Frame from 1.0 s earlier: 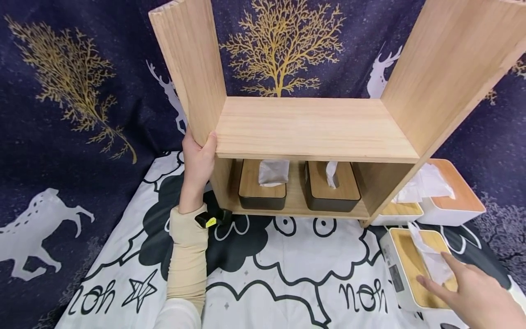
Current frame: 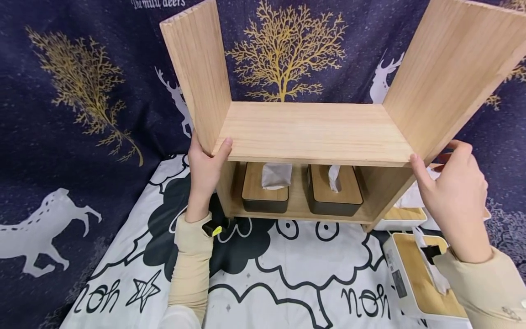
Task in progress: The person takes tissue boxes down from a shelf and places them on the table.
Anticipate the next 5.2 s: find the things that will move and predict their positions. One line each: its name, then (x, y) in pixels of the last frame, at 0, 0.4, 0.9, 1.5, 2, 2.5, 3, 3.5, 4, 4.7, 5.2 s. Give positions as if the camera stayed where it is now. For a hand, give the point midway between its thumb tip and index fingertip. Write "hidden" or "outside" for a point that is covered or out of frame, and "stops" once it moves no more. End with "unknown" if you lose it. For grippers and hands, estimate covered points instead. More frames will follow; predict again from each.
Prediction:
left hand: (217, 128) (203, 137) (246, 181) (263, 187) (270, 185) (271, 187) (268, 186) (268, 187) (265, 189) (266, 195) (266, 201)
right hand: (435, 150) (431, 135) (432, 126) stops

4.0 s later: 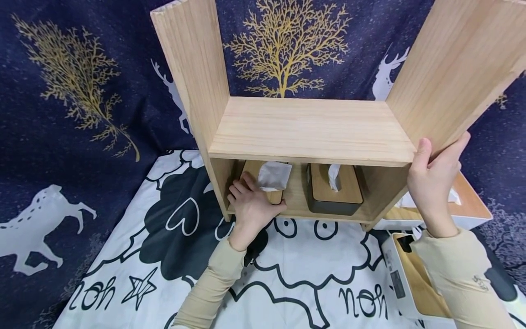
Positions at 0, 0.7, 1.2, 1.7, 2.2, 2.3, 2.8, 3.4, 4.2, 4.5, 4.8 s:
black tissue box with wooden lid: (264, 186) (266, 189) (267, 193) (264, 203) (256, 214) (255, 216) (254, 222) (252, 232) (242, 250) (237, 253) (229, 256)
left hand: (264, 188) (264, 194) (265, 200) (259, 211) (251, 222) (250, 224) (248, 231) (243, 242) (230, 262) (225, 265) (215, 268)

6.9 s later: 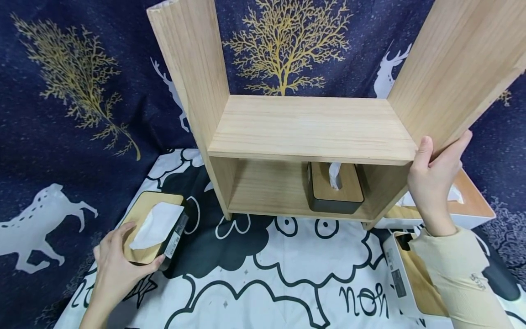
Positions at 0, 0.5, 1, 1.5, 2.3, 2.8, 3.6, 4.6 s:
black tissue box with wooden lid: (155, 231) (151, 214) (151, 204) (151, 202) stops
left hand: (146, 242) (144, 222) (144, 211) (143, 208) (143, 207) (142, 208) (142, 211) (214, 243)

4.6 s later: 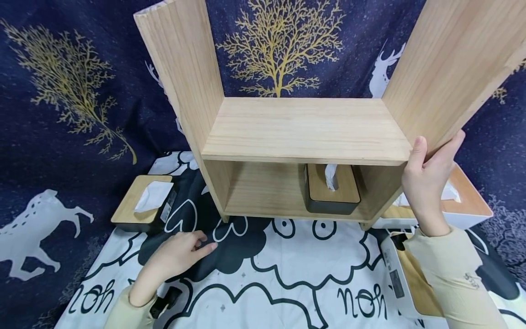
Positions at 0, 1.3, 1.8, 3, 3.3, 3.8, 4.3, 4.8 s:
left hand: (210, 246) (277, 229) (299, 208) (327, 191) (325, 191) (320, 190) (319, 190) (325, 189)

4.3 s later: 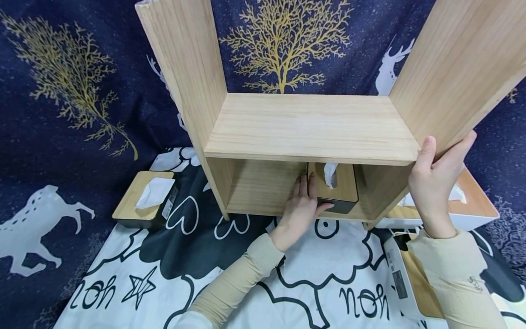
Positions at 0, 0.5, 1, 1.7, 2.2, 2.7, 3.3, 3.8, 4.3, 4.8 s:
left hand: (323, 189) (329, 188) (336, 188) (340, 186) (337, 187) (336, 189) (333, 194) (330, 195) (321, 194) (318, 195)

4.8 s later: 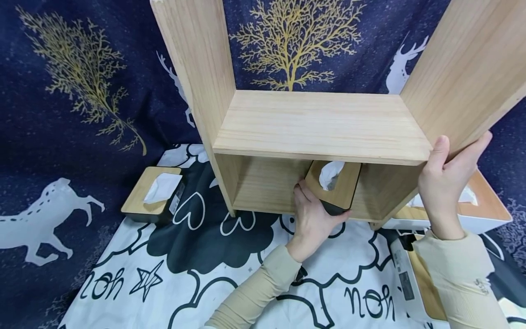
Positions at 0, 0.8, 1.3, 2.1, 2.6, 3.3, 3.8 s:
left hand: (326, 194) (322, 195) (319, 195) (314, 195) (313, 196) (313, 191) (313, 191)

